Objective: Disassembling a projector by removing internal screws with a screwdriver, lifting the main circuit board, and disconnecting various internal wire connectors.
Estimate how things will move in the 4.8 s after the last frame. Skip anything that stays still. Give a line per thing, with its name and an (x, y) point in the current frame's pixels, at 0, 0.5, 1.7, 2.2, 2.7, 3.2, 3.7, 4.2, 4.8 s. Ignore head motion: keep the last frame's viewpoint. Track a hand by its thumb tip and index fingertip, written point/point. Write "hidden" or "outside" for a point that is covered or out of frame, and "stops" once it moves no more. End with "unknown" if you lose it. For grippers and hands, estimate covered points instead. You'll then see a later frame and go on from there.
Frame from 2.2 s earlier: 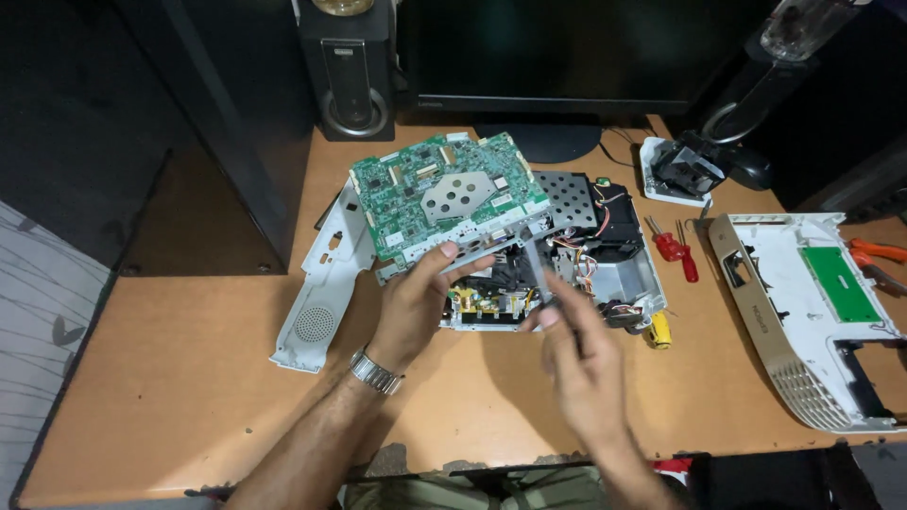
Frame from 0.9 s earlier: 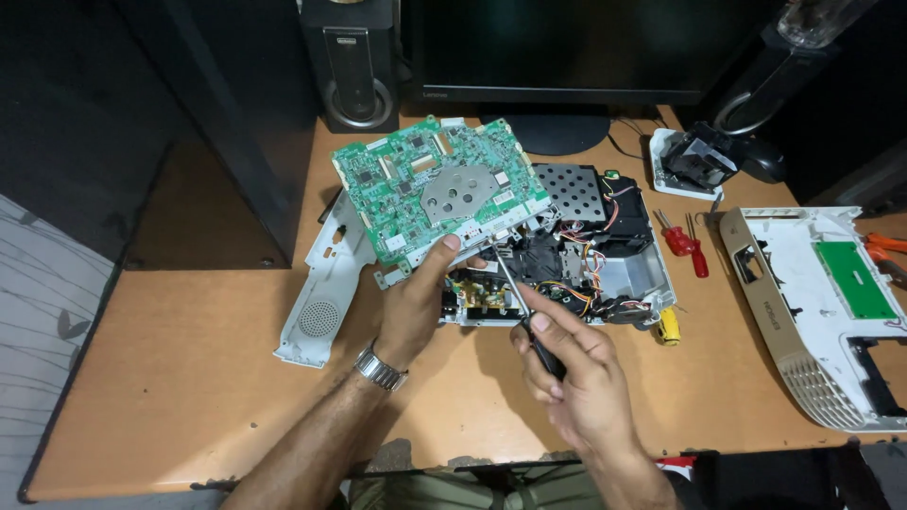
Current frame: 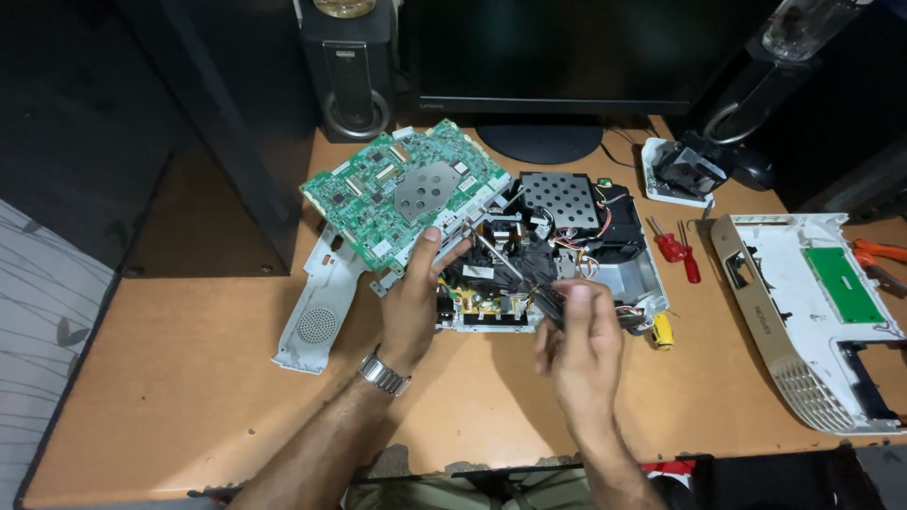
black-handled screwdriver: (531, 288) (554, 277) (556, 276) (540, 278) (531, 274) (534, 279) (521, 283) (552, 353) hidden
perforated metal port bracket: (446, 242) (452, 241) (451, 242) (446, 243) (445, 244) (444, 241) (452, 244) (460, 250) (460, 258)
left hand: (439, 234)/(452, 282) (442, 236)/(435, 226) (446, 280)/(454, 238) (431, 285)/(447, 241) (429, 285)/(448, 240) (435, 288)/(440, 237) (462, 277)/(443, 237) (477, 255)/(460, 233) (478, 251)/(446, 232)
right hand: (578, 292)/(554, 293) (569, 302)/(593, 286) (568, 301)/(589, 278) (591, 286)/(563, 274) (572, 286)/(550, 280) (541, 296)/(548, 276) (514, 302)/(512, 278) (498, 249)/(481, 253) (490, 247)/(480, 251)

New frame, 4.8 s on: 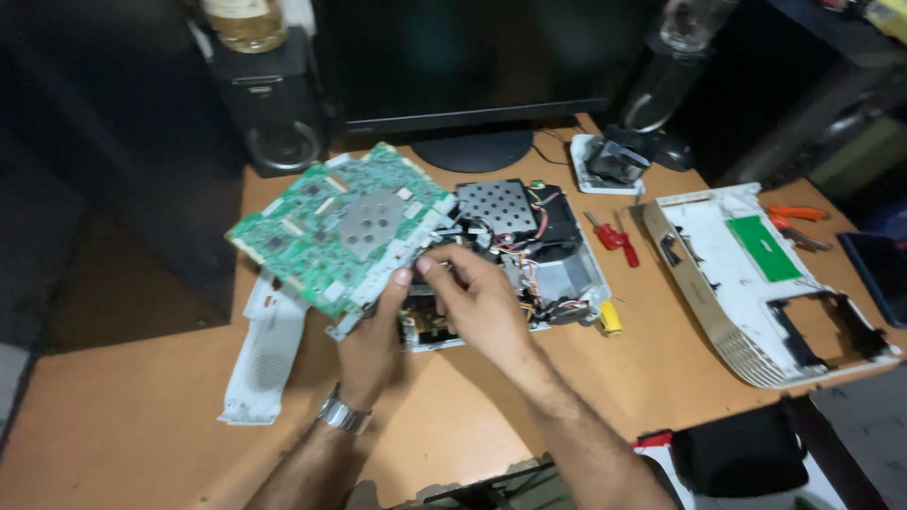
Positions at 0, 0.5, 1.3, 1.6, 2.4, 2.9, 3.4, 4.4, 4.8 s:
green main circuit board: (346, 227) (346, 229) (347, 230) (347, 230) (356, 229) (353, 222) (364, 221) (352, 220) (341, 221)
black-handled screwdriver: hidden hidden hidden hidden (577, 181) (493, 313) (489, 295) (496, 295) (492, 270)
perforated metal port bracket: (398, 278) (395, 276) (394, 275) (395, 272) (398, 266) (398, 257) (402, 264) (394, 270) (388, 265)
left hand: (414, 269)/(383, 254) (400, 275)/(405, 266) (402, 271)/(406, 268) (405, 273)/(413, 274) (396, 260)/(416, 285) (385, 260)/(409, 278) (396, 279)/(412, 298) (394, 283)/(415, 295) (390, 271)/(418, 307)
right hand: (426, 263)/(418, 267) (600, 150)/(599, 152) (588, 172)/(588, 171) (587, 172)/(587, 171) (600, 143)/(573, 130) (486, 319)/(472, 251) (490, 304)/(475, 270) (483, 303)/(478, 260) (497, 281)/(507, 259)

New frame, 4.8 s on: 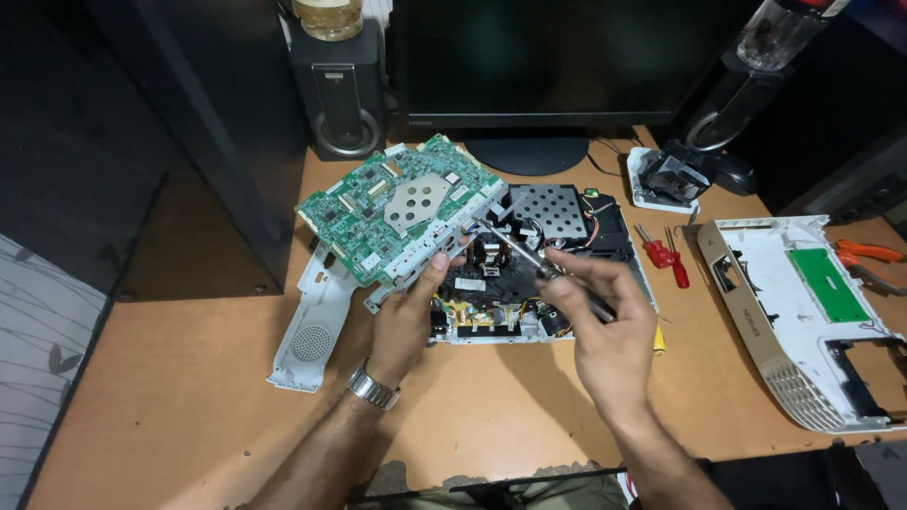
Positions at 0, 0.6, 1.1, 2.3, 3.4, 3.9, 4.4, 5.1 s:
black-handled screwdriver: (547, 271) (551, 257) (553, 260) (556, 260) (548, 281) (590, 255) (567, 227) (564, 226)
perforated metal port bracket: (441, 255) (432, 255) (434, 254) (437, 257) (440, 256) (444, 259) (453, 268) (455, 272)
left hand: (443, 260)/(463, 300) (440, 259)/(459, 269) (439, 260)/(460, 265) (439, 269)/(458, 253) (440, 269)/(460, 251) (447, 280)/(459, 250) (462, 277)/(464, 247) (474, 284)/(468, 263)
right hand: (552, 281)/(563, 261) (569, 280)/(601, 251) (580, 268)/(594, 252) (565, 285)/(602, 253) (547, 305)/(561, 299) (611, 278)/(566, 261) (506, 234)/(499, 241) (498, 240)/(499, 241)

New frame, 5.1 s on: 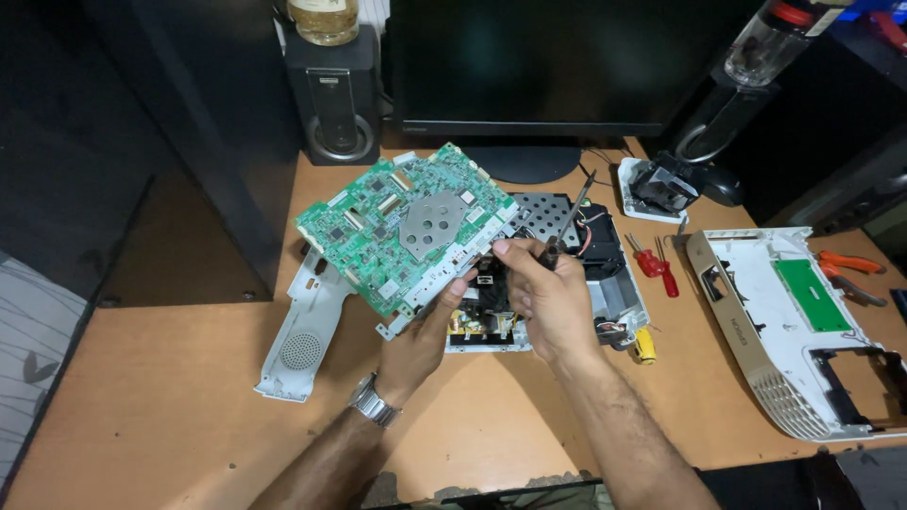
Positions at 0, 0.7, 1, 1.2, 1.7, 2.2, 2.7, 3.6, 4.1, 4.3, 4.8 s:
green main circuit board: (408, 228) (402, 226) (406, 228) (403, 229) (405, 228) (403, 228) (410, 232) (465, 244) (479, 251) (489, 257) (503, 253)
black-handled screwdriver: (560, 235) (698, 180) (660, 193) (650, 189) (649, 188) (685, 225) (666, 298) (651, 302) (672, 319) stops
perforated metal port bracket: (451, 280) (446, 281) (446, 281) (441, 280) (444, 277) (441, 282) (448, 292) (481, 303) (488, 313) (494, 317) (501, 318)
left hand: (470, 293)/(464, 271) (453, 283)/(468, 281) (454, 280)/(470, 286) (449, 284)/(469, 287) (452, 281)/(470, 276) (449, 284)/(465, 286) (461, 305)/(463, 289) (481, 315)/(486, 314) (489, 323)/(494, 317) stops
right hand: (494, 248)/(496, 249) (664, 200)/(661, 193) (639, 215)/(642, 210) (632, 202)/(633, 204) (632, 200)/(635, 202) (700, 234)/(680, 252) (658, 299)/(664, 315) (655, 308)/(661, 308) (679, 287)/(676, 286) (644, 262)/(624, 260) (566, 261)/(561, 259)

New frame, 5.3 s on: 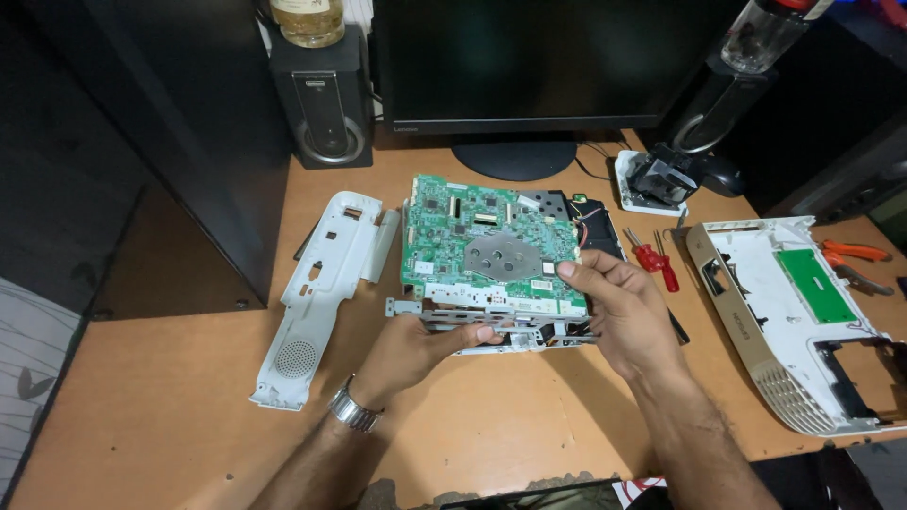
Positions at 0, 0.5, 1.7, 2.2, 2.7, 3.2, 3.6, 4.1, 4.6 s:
green main circuit board: (493, 248) (493, 233) (630, 171) (587, 190) (582, 182) (586, 181) stops
perforated metal port bracket: (489, 322) (488, 334) (341, 227) (337, 230) (334, 241) (361, 258) (358, 242) (349, 228) (353, 229)
left hand: (481, 337)/(483, 317) (493, 339)/(499, 297) (330, 259)/(342, 223) (338, 280)/(358, 247) (333, 304)/(358, 256) (330, 287)/(363, 246) (376, 282)/(364, 240) (366, 286)/(358, 238) (347, 281)/(353, 234)
right hand: (558, 266)/(559, 268) (569, 261)/(570, 261) (649, 250)/(650, 235) (629, 255)/(640, 253) stops

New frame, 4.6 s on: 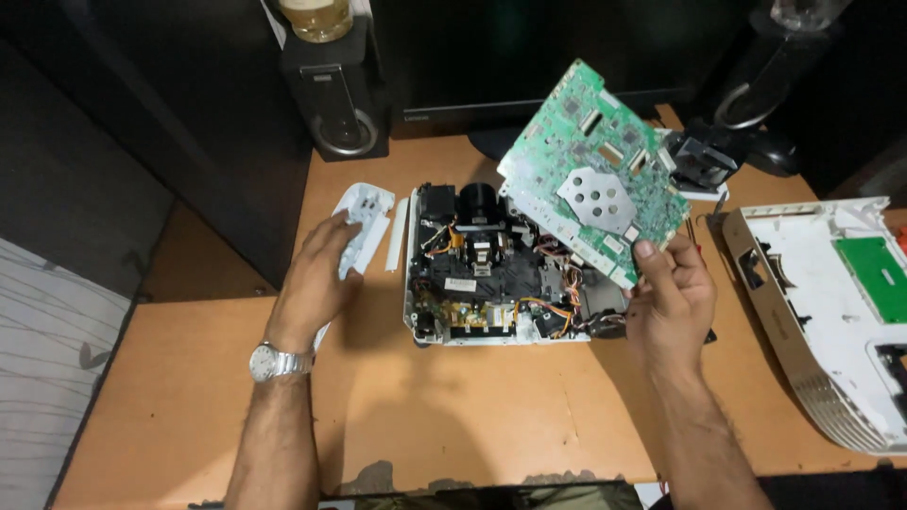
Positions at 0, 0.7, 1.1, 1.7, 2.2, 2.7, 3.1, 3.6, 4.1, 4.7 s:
green main circuit board: (594, 176) (556, 189) (504, 198) (513, 226) (514, 229) (514, 230) (494, 244) (485, 247) (473, 254) (513, 274)
perforated metal port bracket: (360, 222) (331, 257) stops
left hand: (354, 273)/(361, 227) (360, 233)/(360, 203) (422, 219)/(438, 197) (434, 259)/(447, 239) (432, 262)/(447, 253) (434, 260)/(446, 262) (430, 239)/(425, 243) (441, 241)/(404, 252) (431, 233)/(397, 203) (490, 257)/(453, 238)
right hand: (642, 248)/(651, 244) (620, 242)/(626, 232) (583, 208)/(584, 187) (607, 246)/(614, 207) (607, 246)/(609, 217) (610, 250)/(611, 224) (588, 260)/(590, 234) (580, 269)/(583, 240) (570, 274)/(572, 246) (552, 263)/(587, 226)

